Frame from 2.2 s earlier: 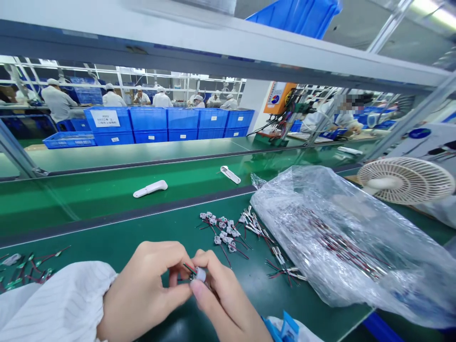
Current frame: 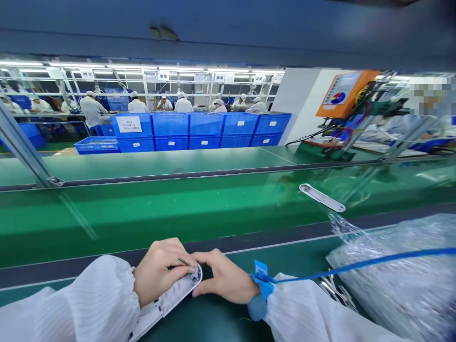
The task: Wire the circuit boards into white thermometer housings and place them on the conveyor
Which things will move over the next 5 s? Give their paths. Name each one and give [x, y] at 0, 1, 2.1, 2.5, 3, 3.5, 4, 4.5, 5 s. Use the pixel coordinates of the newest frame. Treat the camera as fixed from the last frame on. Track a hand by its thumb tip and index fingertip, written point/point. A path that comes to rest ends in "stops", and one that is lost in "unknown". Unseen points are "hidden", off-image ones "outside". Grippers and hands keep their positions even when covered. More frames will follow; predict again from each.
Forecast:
white thermometer housing: [167, 302] [164, 295] [279, 299] [329, 300] stops
grey holder with wired circuit board: hidden hidden hidden hidden [253, 292] [238, 311] outside outside hidden
left hand: [197, 263]/[203, 271] [194, 263]/[196, 273] [158, 226]/[159, 233] [193, 272]/[198, 277] [261, 298]/[256, 290] [249, 326]/[244, 307] outside/[244, 328] outside unknown
right hand: [190, 298]/[180, 271] [186, 286]/[181, 274] unknown

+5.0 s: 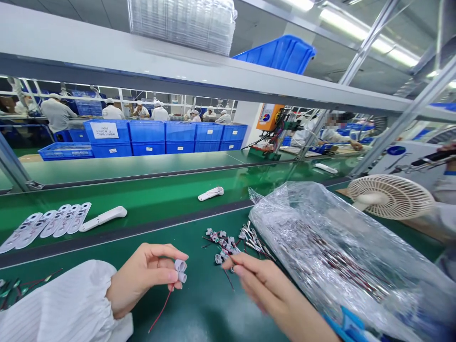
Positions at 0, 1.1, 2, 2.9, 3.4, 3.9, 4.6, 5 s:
white thermometer housing: [104, 218] [104, 218] [104, 218] [180, 202] [193, 198] [203, 195] [213, 192] [210, 194]
grey holder with wired circuit board: [180, 271] [200, 294] [184, 261] [186, 198] [194, 198] [204, 197] [215, 194] [218, 193]
metal probe with red-black wires: [234, 263] [210, 299] [178, 254] hidden hidden hidden hidden hidden
left hand: [184, 272]/[190, 259] [201, 291]/[207, 267] [182, 252]/[183, 269] [186, 194]/[185, 197] [196, 196]/[196, 197] [205, 196]/[205, 196] [216, 193]/[214, 191] [207, 187]/[206, 186]
right hand: [239, 264]/[224, 264] [198, 295]/[191, 292] [175, 264]/[180, 259] [184, 201]/[182, 200] [192, 200]/[190, 199] [200, 198]/[199, 198] [212, 197]/[211, 196] [218, 192]/[215, 190]

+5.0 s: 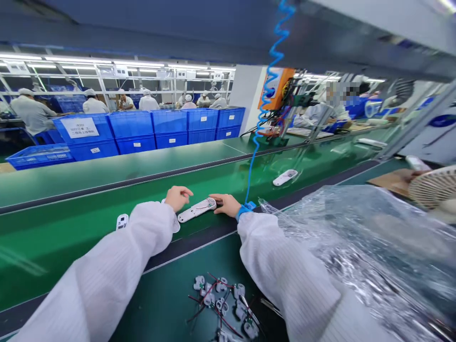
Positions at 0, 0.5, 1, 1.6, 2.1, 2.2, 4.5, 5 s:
white thermometer housing: [197, 210] [347, 160] stops
left hand: [193, 197]/[192, 194] [177, 327]/[184, 339] outside outside unknown
right hand: [210, 201]/[207, 197] outside outside unknown

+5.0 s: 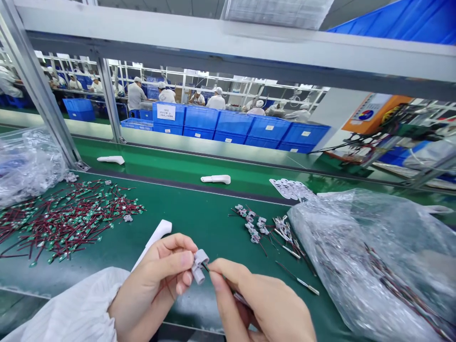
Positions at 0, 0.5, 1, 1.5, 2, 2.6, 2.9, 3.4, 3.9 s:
white thermometer housing: [216, 179] [216, 179] [216, 179] [216, 179] [216, 179] [295, 172] [307, 172] [323, 173] [398, 158]
grey holder with wired circuit board: [199, 265] [221, 285] [225, 278] [267, 218] [274, 175] [280, 189] [286, 191] [297, 193] [306, 193]
left hand: [201, 251]/[196, 251] [220, 294]/[214, 263] [226, 259]/[234, 276] [270, 221]/[284, 226] [277, 172]/[275, 173] [283, 187]/[281, 187] [287, 189]/[285, 188] [298, 195]/[297, 193] [300, 182]/[300, 181]

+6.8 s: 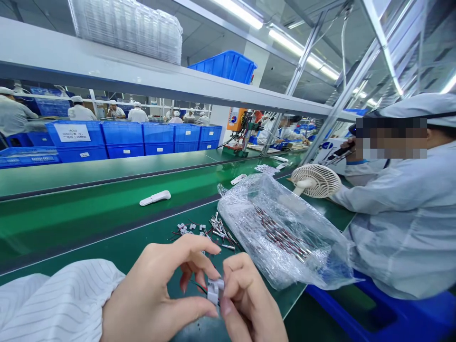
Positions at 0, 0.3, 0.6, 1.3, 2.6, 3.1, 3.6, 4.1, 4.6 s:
white thermometer housing: [155, 198] [155, 198] [155, 198] [155, 198] [155, 198] [200, 178] [178, 232] [133, 258] [72, 268]
grey holder with wired circuit board: [214, 291] [210, 297] [207, 295] [194, 297] [195, 184] [195, 183] [181, 230] [160, 257] hidden
left hand: [216, 302]/[223, 253] [203, 278]/[207, 303] [194, 277]/[198, 315] [191, 287]/[196, 304] [200, 177]/[198, 181] [193, 179]/[195, 184] [177, 225]/[188, 230] [156, 253]/[163, 265] [147, 246]/[156, 261]
right hand: [222, 292]/[223, 308] [213, 286]/[200, 273] [196, 291]/[187, 298] [176, 296]/[172, 282] [207, 181]/[206, 178] [200, 187]/[200, 186] [177, 240]/[178, 240] [150, 270]/[157, 268] [147, 270]/[142, 264]

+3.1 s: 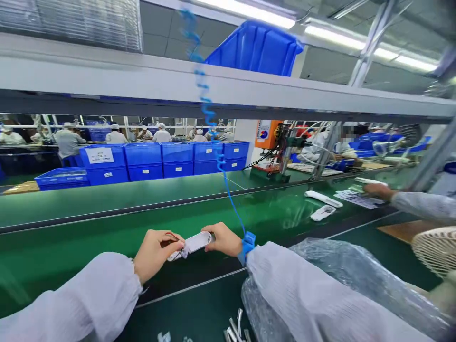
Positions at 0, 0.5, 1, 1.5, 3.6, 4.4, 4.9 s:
white thermometer housing: [192, 244] hidden hidden hidden outside stops

